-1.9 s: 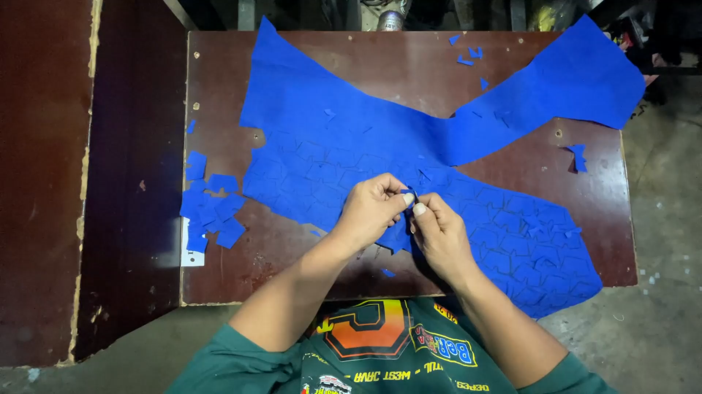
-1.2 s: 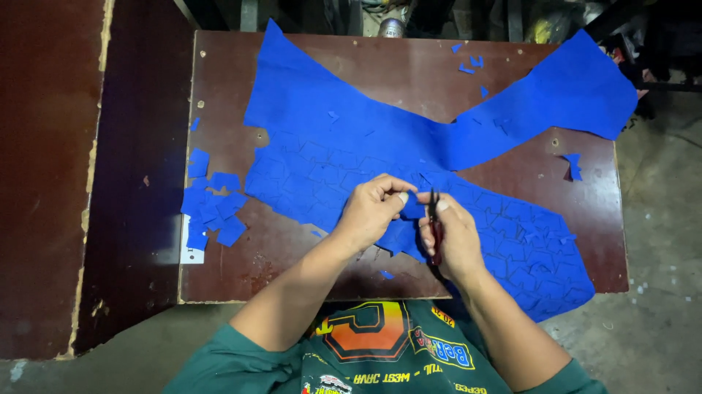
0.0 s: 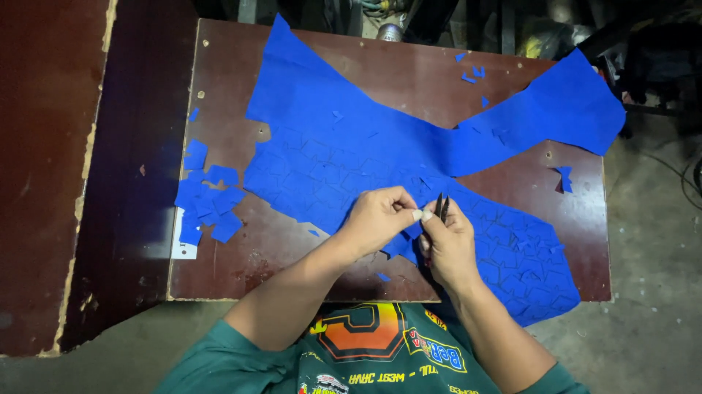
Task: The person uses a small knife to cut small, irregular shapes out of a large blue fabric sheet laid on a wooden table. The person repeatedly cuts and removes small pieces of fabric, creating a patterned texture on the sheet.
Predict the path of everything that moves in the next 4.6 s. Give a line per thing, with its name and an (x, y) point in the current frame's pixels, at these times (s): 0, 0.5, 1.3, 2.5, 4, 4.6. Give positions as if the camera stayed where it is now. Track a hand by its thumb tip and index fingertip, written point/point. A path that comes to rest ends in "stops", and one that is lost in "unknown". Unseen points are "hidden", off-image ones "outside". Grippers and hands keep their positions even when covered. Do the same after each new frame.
large blue fabric sheet: (406, 159) (406, 159) (406, 159) (406, 159) (413, 158) (388, 123)
small red-handled snips: (440, 212) (420, 215) (421, 213) (434, 227) (465, 211) (478, 199)
small blue fabric cutout: (415, 224) (409, 210) (410, 211) (407, 210) hidden hidden
left hand: (414, 217)/(415, 212) (403, 199)/(404, 200) (407, 201)/(406, 204) (401, 200)/(413, 188) (375, 227)/(380, 213) (342, 172)/(342, 168)
right hand: (422, 213)/(424, 216) (422, 216)/(407, 227) (425, 215)/(412, 221) (439, 208)/(420, 206) (470, 207)/(461, 200) (465, 202)/(473, 189)

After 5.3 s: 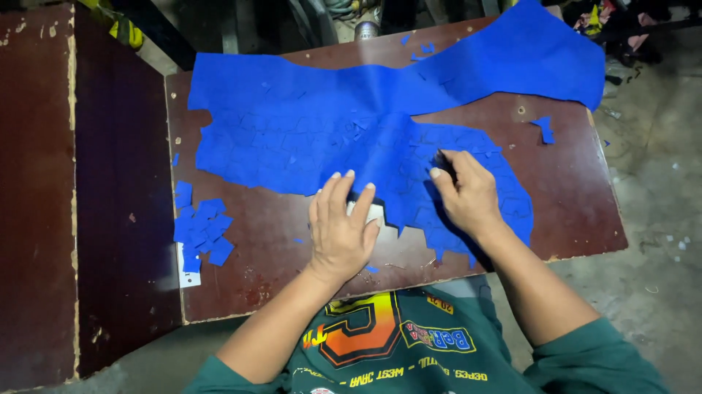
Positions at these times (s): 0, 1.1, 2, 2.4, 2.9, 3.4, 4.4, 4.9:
large blue fabric sheet: (362, 118) (341, 112) (348, 115) (346, 118) (348, 112) (354, 106) stops
small red-handled snips: (444, 165) (440, 189) (446, 188) (462, 186) (468, 202) (436, 257) (431, 250) (432, 236)
left hand: (377, 217)/(372, 188) (341, 188)/(331, 160) (391, 218)/(366, 214) (395, 205)/(376, 204) (408, 206)/(404, 208) (414, 205)/(405, 210) (412, 211)/(409, 213) (415, 196)/(413, 200)
right hand: (436, 169)/(440, 156) (440, 195)/(445, 172) (442, 193)/(448, 177) (458, 195)/(454, 171) (463, 211)/(448, 194) (429, 234)/(416, 252) (429, 238)/(411, 244) (433, 219)/(414, 223)

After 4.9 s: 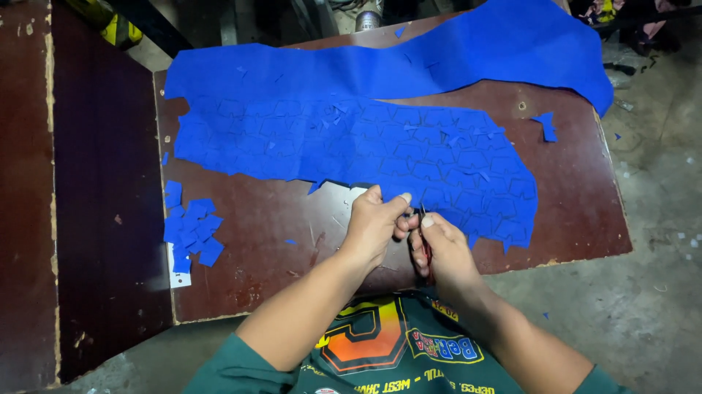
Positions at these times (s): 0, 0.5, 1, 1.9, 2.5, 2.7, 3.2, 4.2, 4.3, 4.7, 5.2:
small red-handled snips: (424, 239) (424, 219) (422, 219) (422, 217) (422, 215) (423, 213) (422, 212) (433, 222) (428, 220) (397, 221) (406, 237)
left hand: (408, 197)/(406, 201) (407, 192)/(406, 199) (406, 195)/(405, 201) (406, 200)/(404, 207) (406, 204)/(402, 211) (407, 205)/(403, 212) (407, 204)/(402, 211) (401, 215)/(398, 225) (395, 220)/(393, 227) (378, 218)/(380, 224) (384, 217)/(382, 224)
right hand: (426, 221)/(407, 225) (424, 210)/(408, 220) (422, 212)/(408, 223) (421, 210)/(408, 226) (422, 207)/(411, 229) (422, 204)/(413, 227) (422, 205)/(411, 227) (437, 221)/(419, 219) (432, 217)/(419, 220) (395, 218)/(399, 245) (404, 222)/(394, 240)

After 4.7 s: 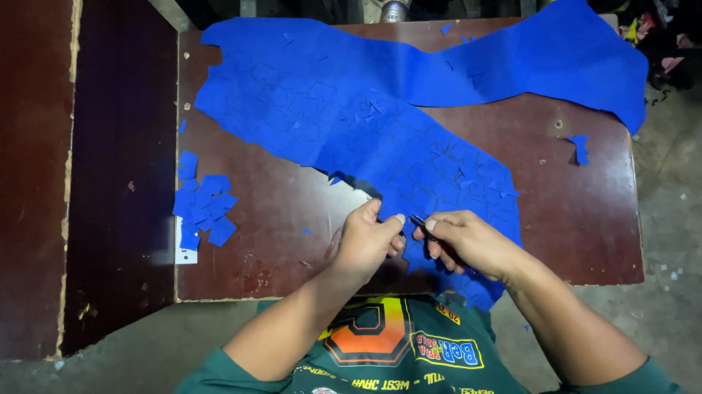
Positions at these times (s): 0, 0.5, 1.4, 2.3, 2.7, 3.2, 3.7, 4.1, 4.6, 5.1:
small red-handled snips: (422, 224) (427, 242) (425, 220) (422, 223) (419, 220) (417, 219) (416, 218) (416, 218) (413, 217) (410, 215)
left hand: (401, 219)/(402, 225) (407, 219)/(405, 226) (405, 220)/(405, 230) (400, 227)/(399, 237) (399, 232)/(401, 239) (398, 232)/(400, 239) (400, 233)/(400, 238) (402, 235)/(401, 239) (402, 233)/(401, 240) (405, 229)/(401, 241)
right hand: (421, 221)/(422, 249) (427, 226)/(413, 243) (426, 219)/(429, 241) (424, 223)/(419, 239) (424, 221)/(423, 239) (420, 220)/(420, 238) (421, 220)/(423, 240) (418, 219)/(420, 239) (417, 220)/(418, 239) (415, 219)/(413, 235)

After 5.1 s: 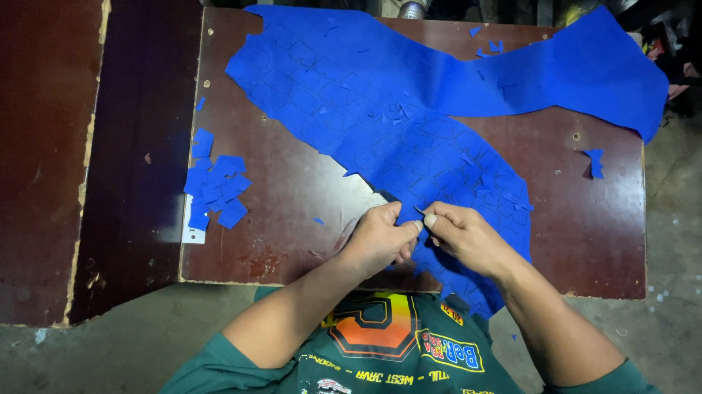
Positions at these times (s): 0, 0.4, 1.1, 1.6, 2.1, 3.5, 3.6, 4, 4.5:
large blue fabric sheet: (401, 103) (402, 104) (400, 107) (398, 110) (398, 119) (398, 120) (399, 118) (402, 112) (402, 112)
small red-handled snips: (424, 213) (425, 213) (424, 217) (415, 212) (411, 223) (410, 225) (409, 224) (409, 211) (407, 212)
small blue fabric cutout: hidden hidden hidden hidden hidden (390, 235) (390, 234) (394, 227) (396, 222)
left hand: (419, 227)/(415, 238) (417, 232)/(415, 240) (417, 233)/(413, 245) (412, 233)/(413, 243) (405, 243)/(403, 248) (391, 240)/(391, 244) (390, 240)/(390, 236) (391, 225)/(396, 225) (394, 227)/(400, 226)
right hand: (429, 217)/(425, 234) (429, 217)/(427, 236) (427, 216)/(435, 236) (421, 212)/(429, 230) (411, 223)/(427, 239) (412, 225)/(422, 242) (412, 225)/(421, 240) (407, 210)/(424, 233) (411, 214)/(421, 232)

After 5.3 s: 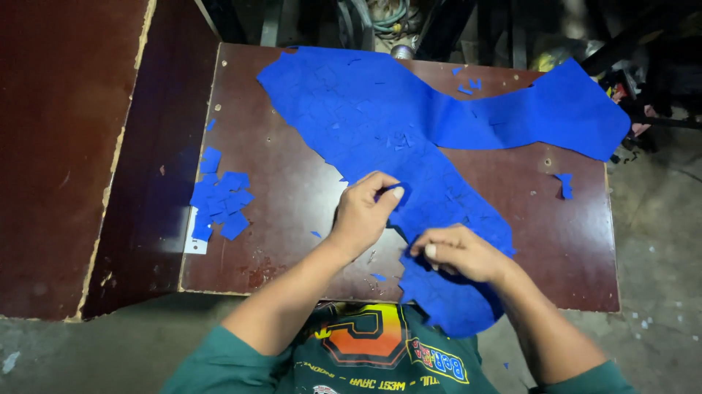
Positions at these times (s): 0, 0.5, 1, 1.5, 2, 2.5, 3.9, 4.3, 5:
large blue fabric sheet: (404, 131) (396, 156) (395, 163) (383, 162) stops
small red-handled snips: (423, 254) (463, 198) (446, 210) (439, 217) (416, 215) stops
small blue fabric cutout: (399, 193) (389, 207) (401, 197) (400, 192) (401, 194) (401, 198) (402, 206) stops
left hand: (398, 191)/(401, 188) (390, 208)/(392, 208) (400, 203)/(402, 203) (398, 197)/(401, 192) (401, 199)/(401, 195) (397, 202)/(399, 193) (404, 200)/(403, 203) stops
right hand: (426, 253)/(416, 258) (465, 188)/(449, 185) (452, 209)/(436, 197) (444, 209)/(429, 198) (420, 217)/(404, 214) (418, 216)/(405, 219) (419, 215)/(408, 219) (419, 215)/(408, 220) (421, 216)/(411, 228)

